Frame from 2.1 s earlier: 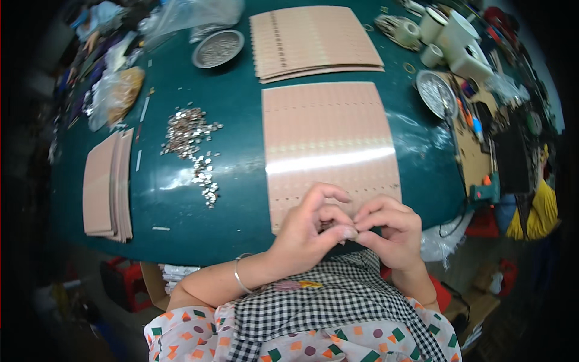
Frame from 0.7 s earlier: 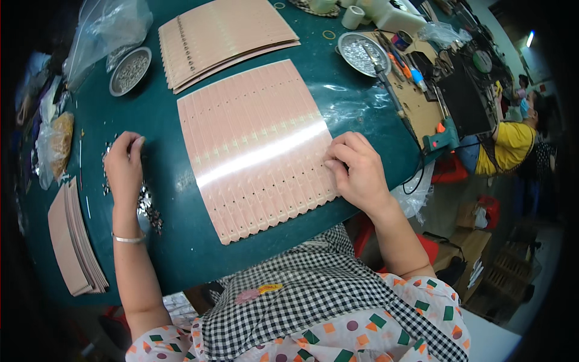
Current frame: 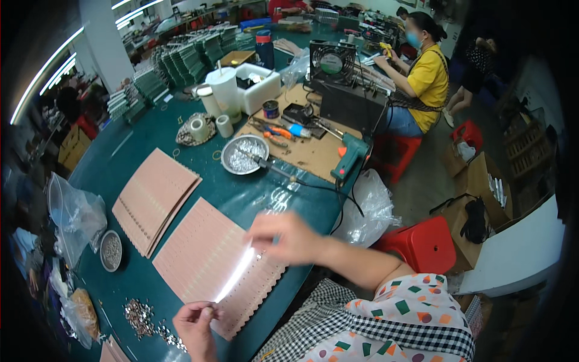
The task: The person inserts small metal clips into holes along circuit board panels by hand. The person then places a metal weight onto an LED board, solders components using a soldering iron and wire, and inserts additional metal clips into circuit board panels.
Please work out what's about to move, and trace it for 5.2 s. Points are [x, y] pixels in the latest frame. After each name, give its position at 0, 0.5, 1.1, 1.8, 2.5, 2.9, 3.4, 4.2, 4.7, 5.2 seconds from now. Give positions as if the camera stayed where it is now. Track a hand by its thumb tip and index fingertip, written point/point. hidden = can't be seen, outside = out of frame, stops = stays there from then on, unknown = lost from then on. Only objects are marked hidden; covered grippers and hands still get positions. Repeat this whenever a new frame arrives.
small metal clip: [215, 310] [227, 303] [253, 263] [258, 259] [258, 259] [254, 262] hidden hidden hidden hidden
small metal clip: hidden hidden hidden [195, 311] [228, 310] [217, 308] [238, 304] [256, 263] stops
left hand: [207, 304]/[207, 301] [228, 305]/[234, 300] [148, 297]/[143, 296] [191, 314]/[192, 312] [225, 315]/[224, 311] [213, 311]/[216, 308] [236, 309]/[241, 305] [187, 338]/[182, 335] [176, 334]/[173, 329] [193, 329]/[191, 325]
right hand: [254, 245]/[246, 239] [239, 306]/[234, 304] [261, 260]/[256, 258] [264, 254]/[260, 253] [264, 253]/[259, 251] [258, 256]/[251, 251] [240, 302]/[233, 301] [260, 259]/[257, 257] stops

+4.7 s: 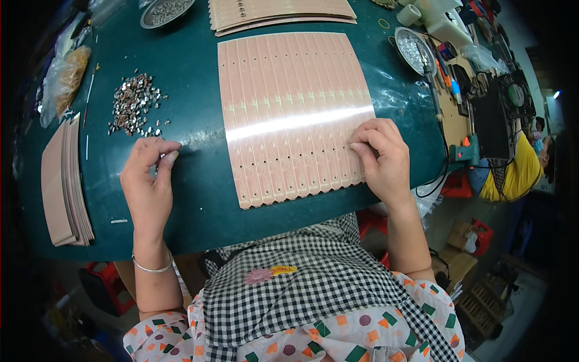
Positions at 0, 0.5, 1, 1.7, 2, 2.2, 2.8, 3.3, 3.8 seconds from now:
small metal clip: hidden hidden [271, 166] [315, 191] [321, 197] [347, 150] [343, 147] [342, 149] hidden
small metal clip: hidden hidden hidden hidden hidden hidden hidden [251, 165] [324, 168]
left hand: [169, 154]/[171, 145] [203, 162]/[206, 154] [259, 169]/[263, 160] [307, 190]/[305, 155] [313, 199]/[320, 167] [204, 130]/[201, 117] [165, 119]/[162, 115] [241, 161]/[252, 158] [253, 186]/[251, 169]
right hand: [357, 145]/[359, 141] [357, 145]/[357, 141] [347, 146]/[348, 134] [312, 192]/[314, 182] [318, 200]/[323, 193] [354, 152]/[357, 148] [350, 146]/[352, 143] [349, 150]/[350, 139] [331, 168]/[335, 162]

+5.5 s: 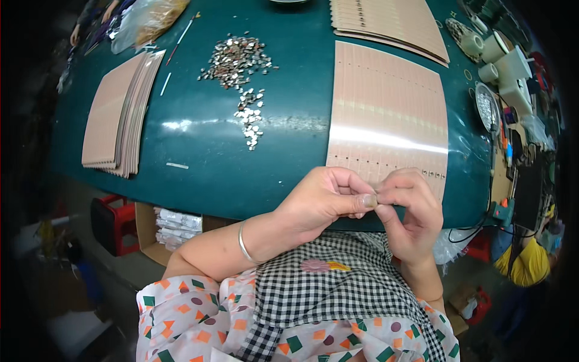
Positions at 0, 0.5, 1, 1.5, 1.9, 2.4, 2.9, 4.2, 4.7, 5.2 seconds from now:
small metal clip: [377, 200] [404, 169] [402, 167] [402, 168] [398, 167] hidden hidden hidden hidden hidden
small metal clip: hidden hidden hidden [267, 125] [289, 137] [369, 182] [381, 183] [394, 166] stops
small metal clip: hidden hidden hidden hidden hidden hidden hidden hidden [270, 132] [323, 162]
left hand: [370, 198]/[370, 195] [258, 132]/[253, 126] [256, 131]/[249, 125] [258, 125]/[251, 121] [281, 136]/[283, 127] [359, 179]/[362, 174] [371, 178]/[378, 181] [249, 140]/[242, 137] [263, 130]/[264, 134] [311, 160]/[314, 152]
right hand: [374, 204]/[381, 198] [410, 171]/[413, 168] [408, 168]/[410, 165] [409, 169]/[412, 165] [406, 169]/[408, 163] [383, 188]/[387, 180] [384, 187]/[391, 185] [400, 168]/[402, 165] [400, 168]/[402, 164] [397, 167]/[399, 162]

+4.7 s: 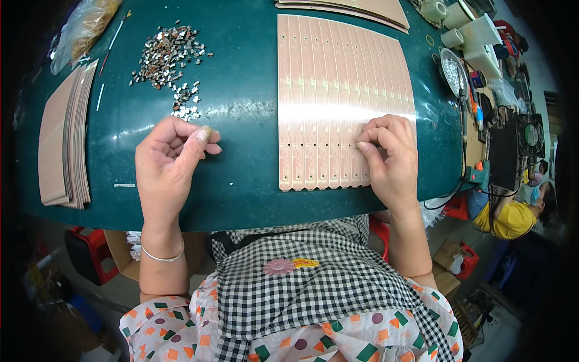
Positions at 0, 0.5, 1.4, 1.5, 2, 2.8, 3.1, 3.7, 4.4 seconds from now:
small metal clip: [210, 130] [273, 155] [352, 144] [350, 143] [348, 145] hidden hidden hidden hidden
small metal clip: hidden hidden [192, 145] [193, 149] [227, 149] [314, 178] [315, 195] [339, 144] [332, 144]
small metal clip: hidden hidden hidden hidden hidden [192, 154] [192, 154] [204, 150] [229, 157]
left hand: [200, 130]/[203, 134] [259, 156]/[261, 145] [194, 150]/[184, 142] [197, 150]/[188, 145] [223, 152]/[217, 144] [300, 179]/[302, 167] [305, 197]/[308, 184] [199, 154]/[191, 149] [222, 159]/[218, 150]
right hand: [364, 145]/[367, 141] [362, 145]/[363, 139] [360, 145]/[364, 143] [359, 145]/[363, 142] [358, 146]/[360, 142] [332, 182]/[336, 170] [315, 198]/[322, 196] [345, 147]/[348, 142] [343, 147]/[345, 140]

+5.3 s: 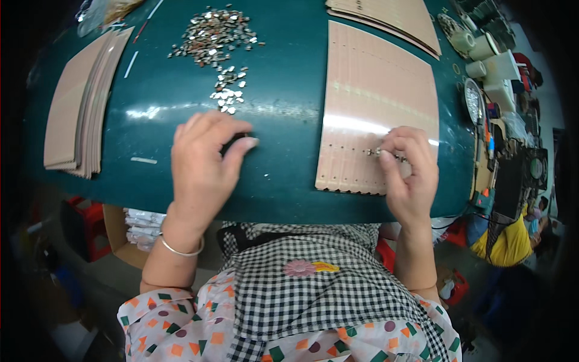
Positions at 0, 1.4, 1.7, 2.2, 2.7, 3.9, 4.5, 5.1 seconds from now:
small metal clip: hidden [324, 169] [348, 188] [352, 201] [351, 148] [353, 148] hidden hidden
small metal clip: hidden hidden hidden hidden [235, 121] [342, 182] [344, 145] [335, 145]
left hand: [243, 138]/[243, 129] [315, 170]/[318, 157] [334, 188]/[338, 175] [341, 196]/[335, 166] [230, 136]/[225, 124] [333, 176]/[341, 176] [230, 125]/[231, 117] [227, 119]/[228, 113]
right hand: [385, 154]/[390, 151] [366, 159]/[372, 153] [351, 190]/[358, 184] [351, 203]/[354, 197] [360, 149]/[362, 146] [345, 185]/[354, 175] [350, 148]/[354, 145] [345, 148]/[349, 147]

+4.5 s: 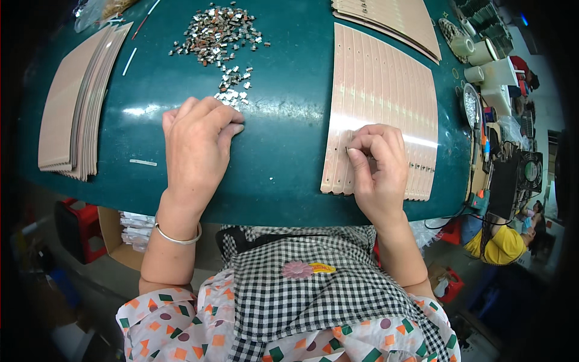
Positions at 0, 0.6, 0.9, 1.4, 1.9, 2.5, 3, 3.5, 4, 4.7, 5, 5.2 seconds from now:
pink circuit board panel: [385, 109] [385, 109] [385, 109] [385, 109] [385, 109] [385, 109] [385, 120] [397, 115] [404, 105] [405, 107] stops
small metal clip: hidden hidden [318, 174] [348, 162] [336, 148] [333, 148] [327, 147] hidden hidden hidden hidden hidden
left hand: [233, 127]/[235, 118] [230, 121]/[232, 115] [307, 171]/[301, 152] [314, 183]/[310, 170] [319, 194]/[321, 173] [319, 195]/[321, 174] [301, 178]/[319, 168] [333, 139]/[342, 117] [350, 102]/[357, 84] [357, 96]/[360, 89] [353, 96]/[351, 67] [355, 100]/[365, 49]
right hand: [353, 152]/[358, 149] [348, 152]/[353, 151] [361, 160]/[368, 150] [355, 166]/[362, 164] [345, 151]/[347, 148] [342, 150]/[343, 146] [442, 174]/[441, 168] [472, 181]/[482, 171] [484, 169]/[488, 157] [480, 164]/[487, 156] [482, 160]/[491, 148] [483, 161]/[501, 148]

